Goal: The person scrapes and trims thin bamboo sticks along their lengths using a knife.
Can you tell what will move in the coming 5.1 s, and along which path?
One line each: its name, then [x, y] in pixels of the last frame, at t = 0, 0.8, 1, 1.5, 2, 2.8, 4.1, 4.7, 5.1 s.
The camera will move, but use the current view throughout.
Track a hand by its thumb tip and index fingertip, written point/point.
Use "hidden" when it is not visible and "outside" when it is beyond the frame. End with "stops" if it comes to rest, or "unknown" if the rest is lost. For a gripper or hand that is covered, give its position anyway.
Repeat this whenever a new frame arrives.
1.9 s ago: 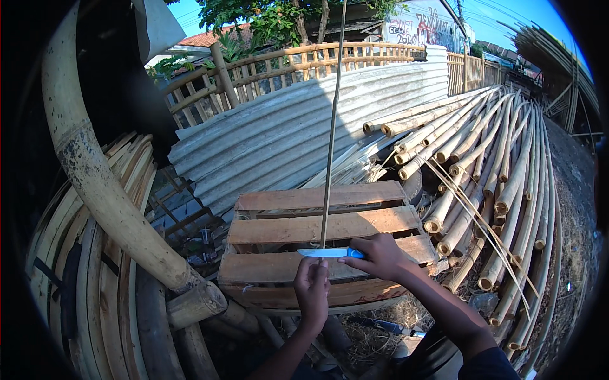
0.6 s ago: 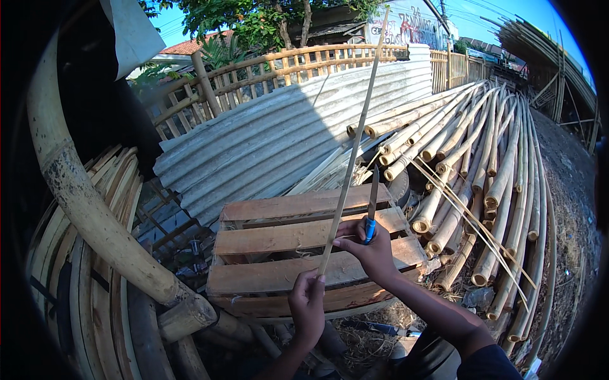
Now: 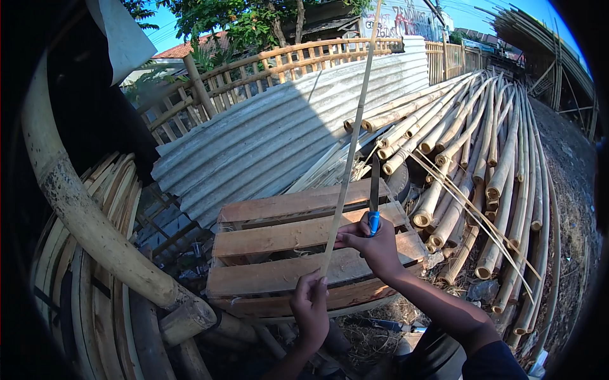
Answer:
thin bamboo stick: [353, 147] [354, 156] [334, 152] [324, 157] [330, 157] [329, 158] [345, 166] stops
blue-handled knife: [374, 204] [368, 207] [350, 220] [362, 210] [368, 209] [363, 212] [331, 253] [327, 263] [337, 248]
right hand: [345, 236]/[364, 231] [345, 243]/[365, 237] [340, 254]/[358, 245] [338, 238]/[360, 239] [343, 239]/[364, 237] [335, 249]/[359, 241] [332, 259]/[349, 259] [325, 270]/[344, 264] [335, 253]/[350, 252]

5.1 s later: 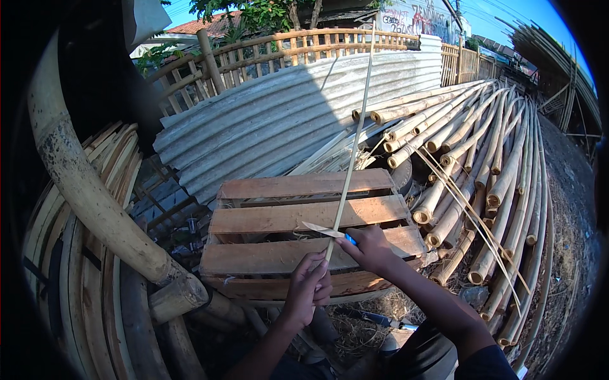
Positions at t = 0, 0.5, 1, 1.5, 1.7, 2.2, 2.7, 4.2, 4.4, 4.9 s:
thin bamboo stick: [355, 152] [402, 154] [374, 145] [375, 155] [367, 159] [389, 161] [369, 157] [374, 147] [359, 149] [356, 153]
blue-handled knife: [340, 236] [356, 214] [406, 176] [377, 193] [337, 237] [343, 235] [405, 179] [378, 205] [363, 222] [350, 216]
left hand: [326, 265]/[331, 258] [338, 271]/[344, 258] [337, 268]/[344, 255] [330, 269]/[328, 250] [325, 267]/[323, 247] [330, 269]/[331, 249] [332, 268]/[329, 247] [334, 267]/[336, 263] [329, 265]/[330, 258] [325, 263]/[326, 263]
right hand: [337, 240]/[352, 241] [354, 219]/[368, 227] [409, 178]/[403, 204] [373, 193]/[381, 211] [336, 242]/[352, 242] [340, 241]/[360, 242] [393, 181]/[395, 200] [347, 227]/[365, 234] [357, 219]/[358, 238] [344, 229]/[360, 233]

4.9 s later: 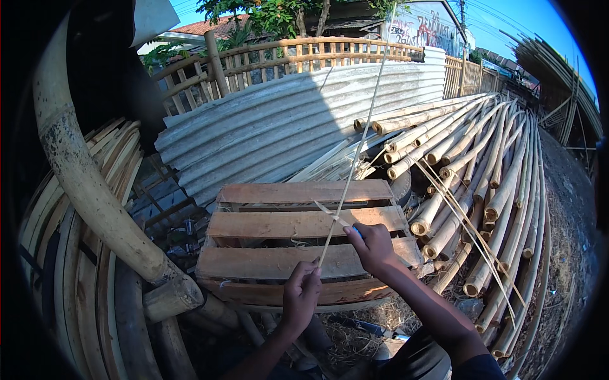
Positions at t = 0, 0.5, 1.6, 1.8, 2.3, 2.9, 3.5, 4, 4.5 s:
thin bamboo stick: [355, 163] [346, 165] [371, 179] [373, 174] [375, 184] [334, 176] [348, 180] [352, 184] [331, 181]
blue-handled knife: [346, 225] [337, 229] [389, 182] [416, 183] [392, 191] [341, 223] [319, 258] [369, 199] [372, 213]
left hand: [320, 271]/[321, 270] [314, 273]/[315, 276] [329, 278]/[329, 280] [328, 276]/[328, 278] [333, 279]/[333, 279] [310, 265]/[319, 276] [322, 274]/[321, 280] [328, 281]/[325, 287] [320, 242]/[328, 256]
right hand: [340, 238]/[356, 242] [330, 235]/[352, 236] [385, 184]/[395, 199] [416, 183]/[412, 206] [365, 208]/[381, 207] [335, 236]/[342, 253] [318, 265]/[345, 261] [365, 203]/[380, 219] [364, 221]/[380, 233]

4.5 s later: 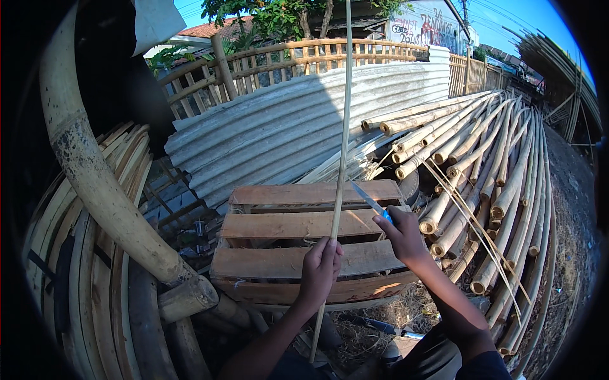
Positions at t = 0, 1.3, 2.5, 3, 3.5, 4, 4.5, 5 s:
thin bamboo stick: [342, 180] [326, 203] [344, 191] [354, 195] [349, 194] [350, 201] [342, 206] [346, 208]
blue-handled knife: [381, 211] [354, 192] [368, 193] [349, 238] [395, 178] [372, 197] [343, 247] [348, 240]
left hand: [332, 240]/[339, 253] [325, 214]/[338, 227] [337, 263]/[335, 275] [344, 265]/[341, 278] [340, 258]/[342, 273] [341, 252]/[353, 253] [339, 255]/[344, 256] [341, 262]/[347, 262]
right hand: [373, 219]/[389, 230] [351, 206]/[369, 208] [366, 200]/[382, 208] [351, 245]/[370, 243] [378, 194]/[390, 205] [352, 227]/[372, 224] [340, 256]/[359, 253] [346, 245]/[363, 249]

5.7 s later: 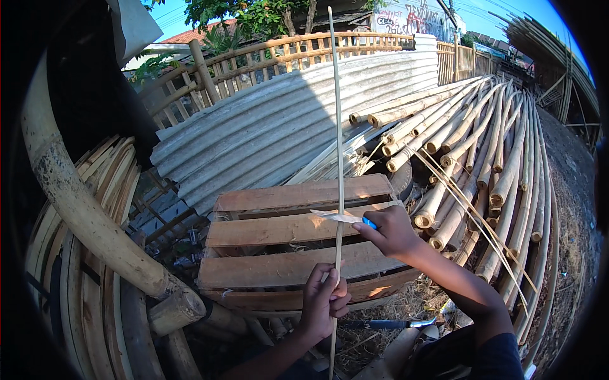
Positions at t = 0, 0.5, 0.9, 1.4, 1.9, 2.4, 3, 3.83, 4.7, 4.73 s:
thin bamboo stick: [342, 199] [328, 210] [346, 210] [339, 209] [335, 198] [346, 205] [350, 206] [352, 206] [335, 218] [336, 220]
blue-handled knife: [356, 220] [335, 243] [356, 205] [338, 228] [329, 259] [337, 260] [347, 243] [350, 226] [339, 257] [341, 244]
left hand: [335, 272]/[342, 265] [323, 265]/[333, 266] [345, 271]/[354, 275] [332, 271]/[336, 287] [333, 269]/[335, 284] [341, 276]/[342, 288] [342, 280]/[341, 288] [338, 278]/[335, 284] [337, 275]/[340, 295] [337, 274]/[339, 295]
right hand: [354, 228]/[374, 232] [332, 255]/[352, 253] [341, 231]/[347, 231] [337, 236]/[359, 234] [328, 266]/[348, 259] [339, 261]/[359, 254] [348, 246]/[368, 244] [343, 241]/[365, 240] [342, 258]/[362, 256] [346, 247]/[364, 248]

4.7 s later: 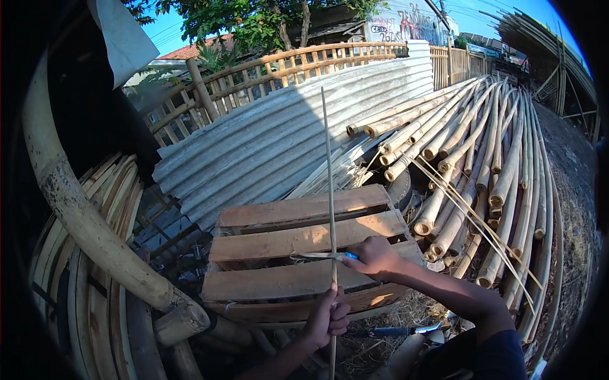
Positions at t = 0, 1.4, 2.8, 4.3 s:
thin bamboo stick: [333, 233] [342, 222] [340, 223] [328, 216]
blue-handled knife: [340, 256] [347, 249] [359, 209] [341, 238]
right hand: [344, 258]/[363, 258] [348, 249]/[366, 250] [348, 229]/[365, 233] [338, 247]/[357, 250]

